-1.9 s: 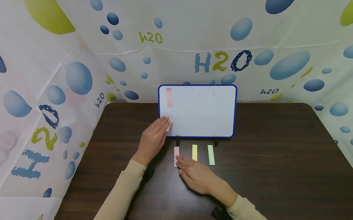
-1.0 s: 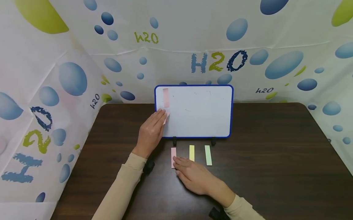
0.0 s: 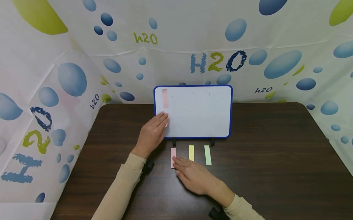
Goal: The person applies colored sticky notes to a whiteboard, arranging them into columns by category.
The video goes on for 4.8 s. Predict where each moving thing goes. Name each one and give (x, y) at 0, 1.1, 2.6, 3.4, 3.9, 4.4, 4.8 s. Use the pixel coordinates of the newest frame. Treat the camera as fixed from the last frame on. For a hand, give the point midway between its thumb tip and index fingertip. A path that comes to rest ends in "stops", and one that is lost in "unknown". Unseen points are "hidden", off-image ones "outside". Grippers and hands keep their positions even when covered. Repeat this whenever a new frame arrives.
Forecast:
right hand: (170, 167) (170, 164) (200, 130) (212, 121) unknown

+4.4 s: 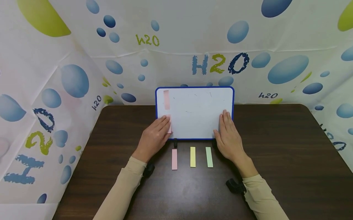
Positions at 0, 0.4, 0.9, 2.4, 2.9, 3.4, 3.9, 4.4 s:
left hand: (167, 127) (167, 127) (168, 130) (167, 132) (167, 132) (172, 135) (182, 145) (186, 157)

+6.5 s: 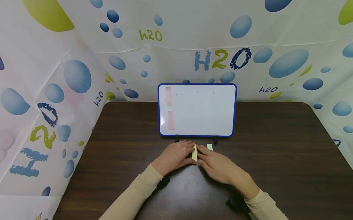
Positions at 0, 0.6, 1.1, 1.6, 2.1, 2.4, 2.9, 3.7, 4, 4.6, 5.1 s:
yellow sticky note: (195, 154) (194, 152) (195, 149) (195, 149) (196, 149) (196, 148) (195, 146) (193, 144) (194, 142) (192, 139) (188, 124)
left hand: (191, 156) (191, 154) (191, 150) (191, 150) (192, 149) (192, 147) (191, 145) (191, 142) (191, 140) (189, 135) (184, 122)

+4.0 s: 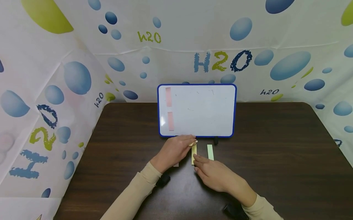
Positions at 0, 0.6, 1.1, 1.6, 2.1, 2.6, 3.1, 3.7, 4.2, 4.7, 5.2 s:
yellow sticky note: (192, 144) (191, 141) (187, 126) (185, 122) (185, 118) (184, 112) (187, 105) (186, 98) (186, 94) (185, 93) (186, 96)
left hand: (190, 142) (188, 137) (183, 124) (182, 119) (181, 114) (181, 109) (183, 101) (183, 94) (182, 90) (181, 89) (182, 94)

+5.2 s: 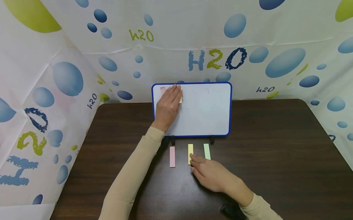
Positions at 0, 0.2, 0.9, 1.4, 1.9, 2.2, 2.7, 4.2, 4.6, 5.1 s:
left hand: (177, 93) (177, 93) (177, 94) (177, 95) (177, 96) (177, 98) (178, 102) (177, 109) (177, 110) (177, 119)
right hand: (186, 164) (186, 164) (186, 158) (196, 137) (212, 127) unknown

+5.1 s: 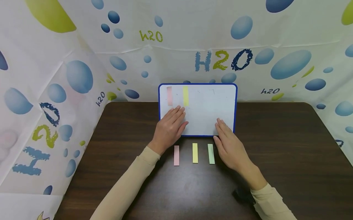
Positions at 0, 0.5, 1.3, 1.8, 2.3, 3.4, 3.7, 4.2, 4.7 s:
left hand: (183, 118) (186, 129) (190, 150) (192, 154) (193, 155) (193, 151) stops
right hand: (211, 131) (205, 137) (198, 149) (195, 155) (195, 155) (195, 154) (194, 157) (191, 158) (191, 159)

